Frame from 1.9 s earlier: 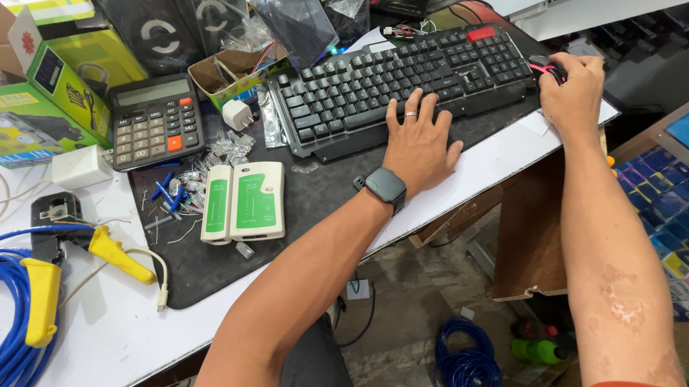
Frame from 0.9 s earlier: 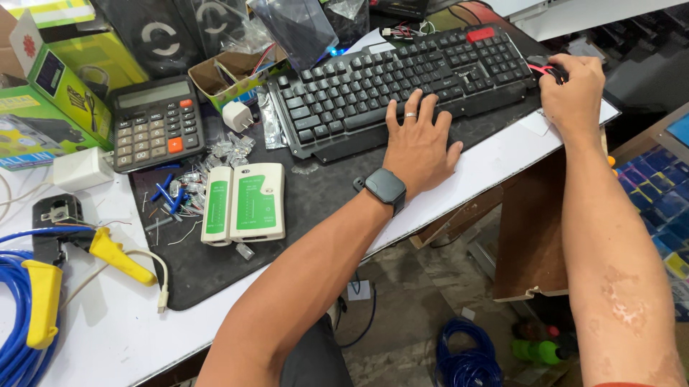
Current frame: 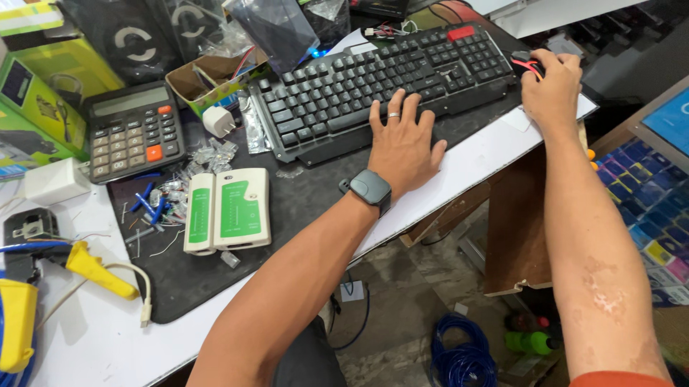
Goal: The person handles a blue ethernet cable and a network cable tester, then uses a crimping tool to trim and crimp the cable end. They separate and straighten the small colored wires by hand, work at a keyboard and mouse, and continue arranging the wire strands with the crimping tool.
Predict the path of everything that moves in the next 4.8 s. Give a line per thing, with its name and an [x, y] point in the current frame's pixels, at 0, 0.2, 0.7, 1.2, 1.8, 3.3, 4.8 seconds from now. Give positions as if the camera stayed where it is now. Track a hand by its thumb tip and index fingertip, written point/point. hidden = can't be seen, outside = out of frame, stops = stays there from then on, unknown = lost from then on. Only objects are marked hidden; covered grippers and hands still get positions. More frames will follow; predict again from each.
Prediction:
right hand: [526, 65]/[529, 39] [525, 63]/[529, 40] [524, 64]/[527, 42] [525, 65]/[527, 43] [525, 67]/[528, 46] [524, 65]/[531, 41] [521, 72]/[524, 52]

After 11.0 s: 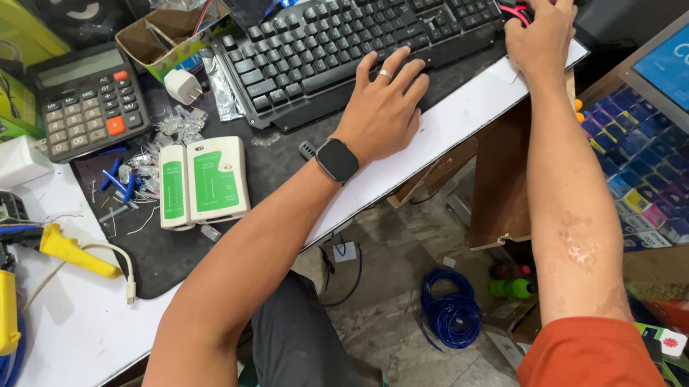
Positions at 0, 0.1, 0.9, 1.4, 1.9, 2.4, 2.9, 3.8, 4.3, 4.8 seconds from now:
left hand: [412, 112]/[421, 80] [414, 114]/[417, 83] [413, 114]/[409, 99] stops

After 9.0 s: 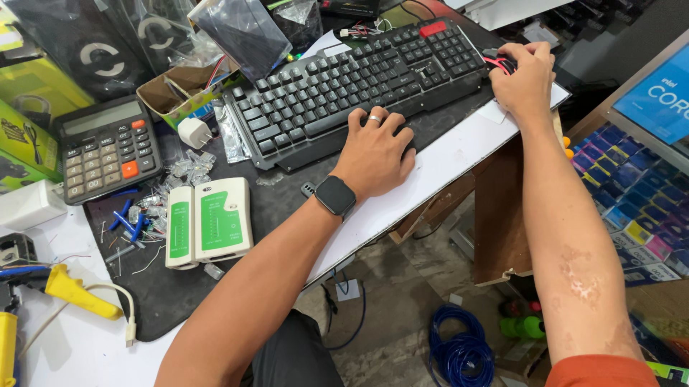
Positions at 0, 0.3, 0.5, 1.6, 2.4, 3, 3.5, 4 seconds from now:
left hand: [409, 154]/[403, 140] [409, 154]/[404, 139] [409, 154]/[404, 139] [409, 153]/[404, 140] [409, 149]/[391, 99] [408, 147]/[385, 92] [408, 148]/[387, 97] [407, 149]/[385, 102]

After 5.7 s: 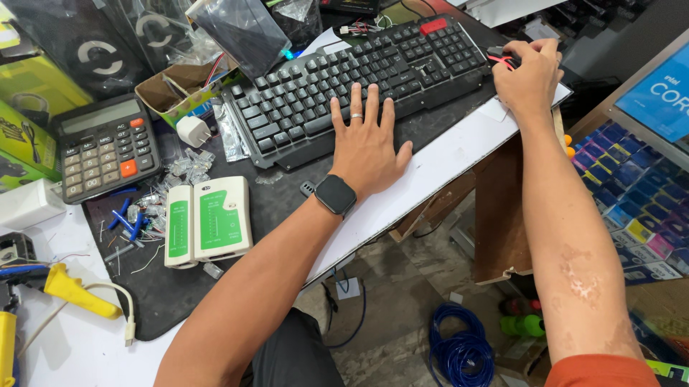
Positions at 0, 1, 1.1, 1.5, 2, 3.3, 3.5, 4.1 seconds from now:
black and red computer mouse: [504, 58] [504, 58] [504, 58] [504, 56] [503, 55] [504, 56] [503, 55] [484, 59]
right hand: [500, 62]/[501, 46] [500, 62]/[501, 45] [499, 62]/[501, 45] [499, 62]/[505, 36] [496, 58]/[506, 33] [494, 53]/[506, 31] [494, 54]/[504, 32] [475, 59]/[468, 43]

